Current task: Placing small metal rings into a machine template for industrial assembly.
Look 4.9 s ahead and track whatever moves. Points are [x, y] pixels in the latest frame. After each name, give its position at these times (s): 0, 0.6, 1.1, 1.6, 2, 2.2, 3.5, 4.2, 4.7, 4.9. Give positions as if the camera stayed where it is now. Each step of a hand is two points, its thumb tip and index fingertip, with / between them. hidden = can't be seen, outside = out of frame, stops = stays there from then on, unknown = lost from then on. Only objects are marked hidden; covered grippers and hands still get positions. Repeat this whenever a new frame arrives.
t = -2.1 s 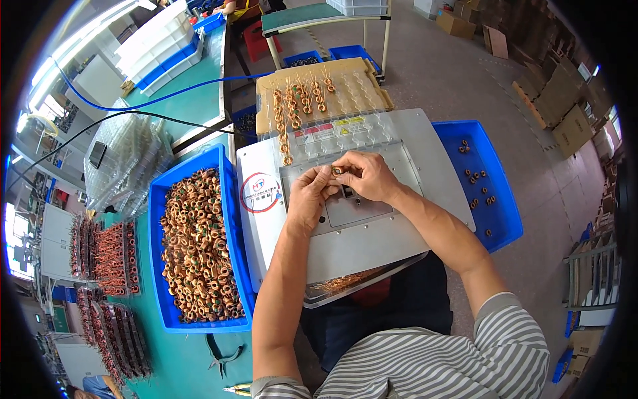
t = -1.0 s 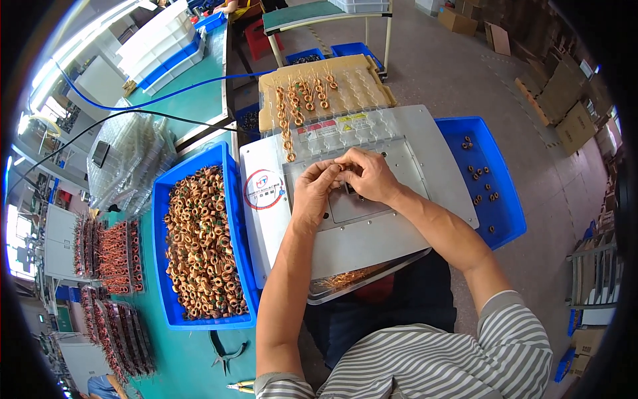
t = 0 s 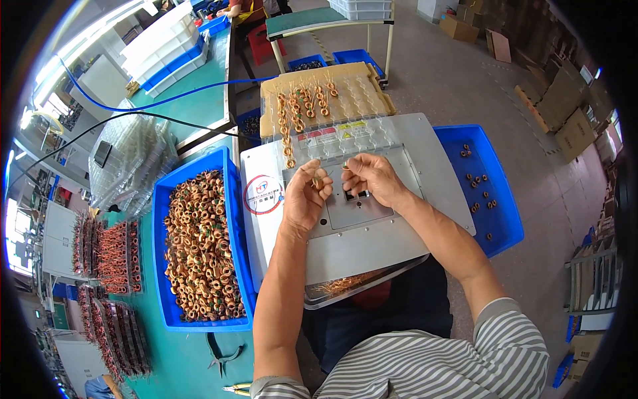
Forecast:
copper-wound ring coil: hidden hidden hidden hidden hidden hidden [322, 115] [338, 166] [339, 176] [340, 177]
left hand: [313, 165]/[320, 164] [332, 170]/[340, 173] [332, 168]/[337, 181] [328, 167]/[337, 172] [330, 175]/[333, 172] [329, 175]/[332, 171] [310, 159]/[316, 162] [327, 165]/[334, 161] [330, 167]/[335, 171] [330, 168]/[335, 170]
right hand: [350, 161]/[345, 167] [346, 165]/[344, 179] [342, 169]/[345, 182] [340, 174]/[339, 179] [337, 177]/[337, 179] [336, 175]/[336, 178] [318, 107]/[321, 106] [343, 169]/[343, 165] [343, 182]/[343, 175] [342, 181]/[342, 174]

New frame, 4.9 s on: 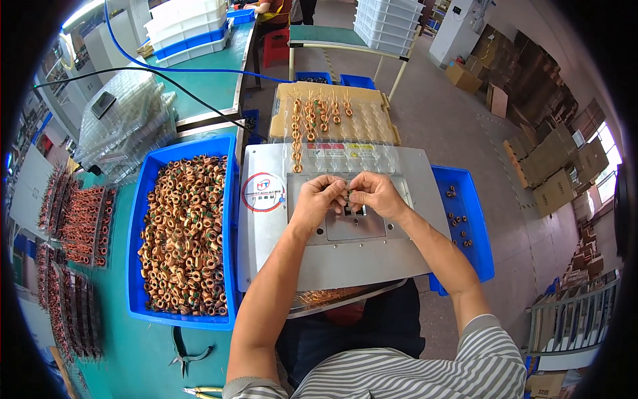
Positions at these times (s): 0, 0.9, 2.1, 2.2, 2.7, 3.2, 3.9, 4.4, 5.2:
copper-wound ring coil: [348, 192] [355, 201] [350, 208] [350, 205] [350, 178] [358, 199] [352, 205] [359, 199] [342, 180]
left hand: [341, 181]/[345, 185] [326, 172]/[331, 174] [331, 174]/[335, 177] [333, 175]/[336, 179] [325, 169]/[338, 179] [325, 169]/[335, 179] [328, 172]/[336, 179] [328, 171]/[336, 179] [336, 175]/[344, 179]
right hand: [350, 196]/[350, 190] [358, 201]/[356, 196] [354, 210]/[352, 206] [356, 209]/[354, 205] [351, 181]/[352, 173] [358, 203]/[359, 197] [354, 211]/[354, 205] [358, 204]/[358, 199] [355, 140]/[357, 133]

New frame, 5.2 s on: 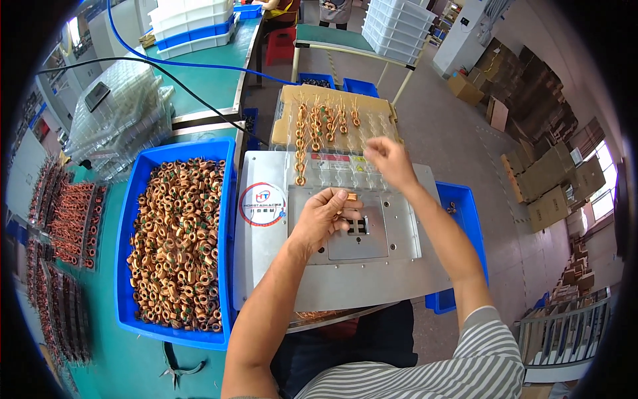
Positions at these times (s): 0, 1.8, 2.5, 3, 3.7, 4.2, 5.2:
copper-wound ring coil: hidden [356, 194] [360, 205] [361, 208] [362, 212] [362, 215] [371, 212]
left hand: [345, 191]/[353, 195] [353, 198]/[352, 192] [360, 203]/[358, 204] [358, 205]/[357, 202] [340, 191]/[341, 193] [360, 206]/[358, 201] [340, 191]/[344, 194]
right hand: [365, 153]/[368, 146] [354, 205]/[355, 198] [361, 212]/[362, 206] [362, 219]/[364, 211] [360, 221]/[363, 215] [364, 219]/[367, 212] [371, 211]/[373, 210]

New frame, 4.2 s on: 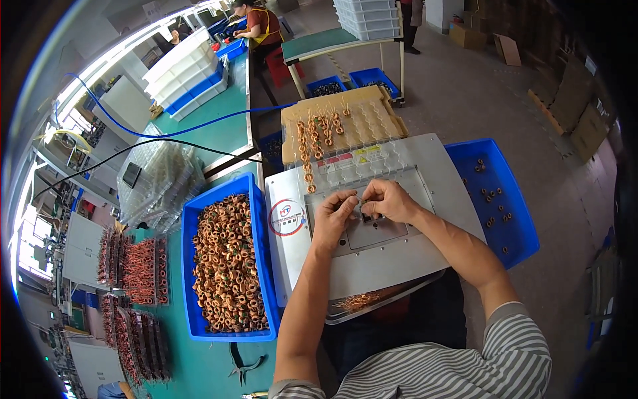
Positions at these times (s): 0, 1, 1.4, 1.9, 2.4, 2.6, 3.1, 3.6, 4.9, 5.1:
copper-wound ring coil: [361, 204] [367, 200] [367, 201] [367, 206] [364, 211] [364, 212] [364, 212] [349, 200] [326, 197] [321, 204]
copper-wound ring coil: hidden hidden hidden hidden hidden hidden hidden hidden [344, 109] [348, 136]
left hand: [354, 198]/[355, 193] [332, 191]/[340, 191] stops
right hand: [363, 208]/[365, 201] [365, 199]/[369, 198] [365, 201]/[369, 200] [365, 207]/[369, 206] [367, 216]/[367, 210] [367, 217]/[369, 210] [368, 214]/[369, 208] [352, 204]/[349, 195] [339, 106]/[344, 105] [342, 125]/[342, 126]

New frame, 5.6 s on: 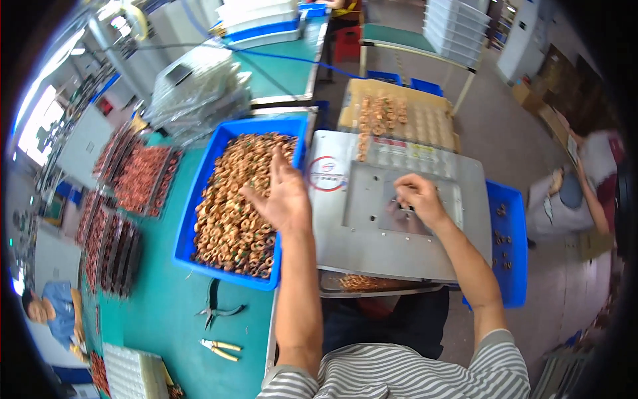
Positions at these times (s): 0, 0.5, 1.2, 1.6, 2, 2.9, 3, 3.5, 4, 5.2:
copper-wound ring coil: [401, 195] [408, 195] [421, 187] [422, 191] [413, 198] [405, 206] [406, 202] [373, 191] [351, 177] [361, 176]
copper-wound ring coil: [361, 158] [361, 158] [361, 158] [361, 158] [361, 158] [361, 158] [361, 158] [361, 158] [360, 155] [421, 194]
left hand: [247, 184]/[276, 151] [392, 184]/[396, 190] [379, 174]/[383, 178] [381, 177]/[385, 179] [381, 177]/[385, 180] [381, 178]/[385, 180] [381, 177]/[386, 180] [371, 173]/[384, 173] [340, 169]/[357, 154] [356, 169]/[363, 154]
right hand: [401, 190]/[399, 188] [407, 196]/[407, 191] [420, 191]/[421, 185] [422, 195]/[420, 188] [415, 201]/[413, 196] [407, 206]/[406, 203] [409, 201]/[407, 198] [386, 168]/[381, 160] [361, 149]/[369, 151] [422, 197]/[422, 191]

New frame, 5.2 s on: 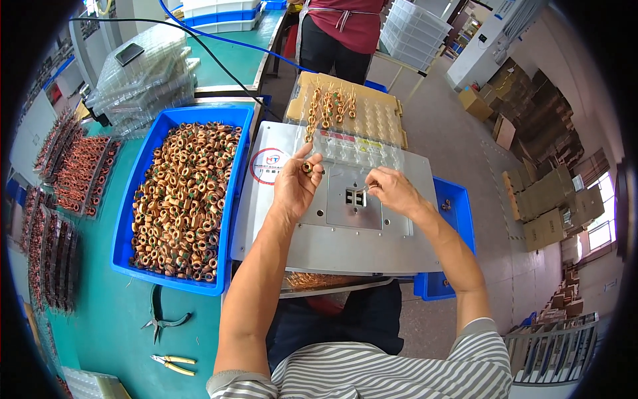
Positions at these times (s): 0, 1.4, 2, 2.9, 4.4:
copper-wound ring coil: [307, 168] [306, 169] [308, 169] [308, 170] [316, 182]
copper-wound ring coil: [370, 187] [359, 189] [359, 188] [361, 192] [321, 173]
left hand: [303, 160]/[311, 145] [302, 159]/[312, 147] [303, 159]/[313, 148] [305, 162]/[314, 149] [315, 160]/[327, 160]
right hand: [370, 190]/[370, 184] [365, 186]/[363, 182] [363, 189]/[362, 185] [363, 193]/[362, 189] [330, 169]/[323, 161]

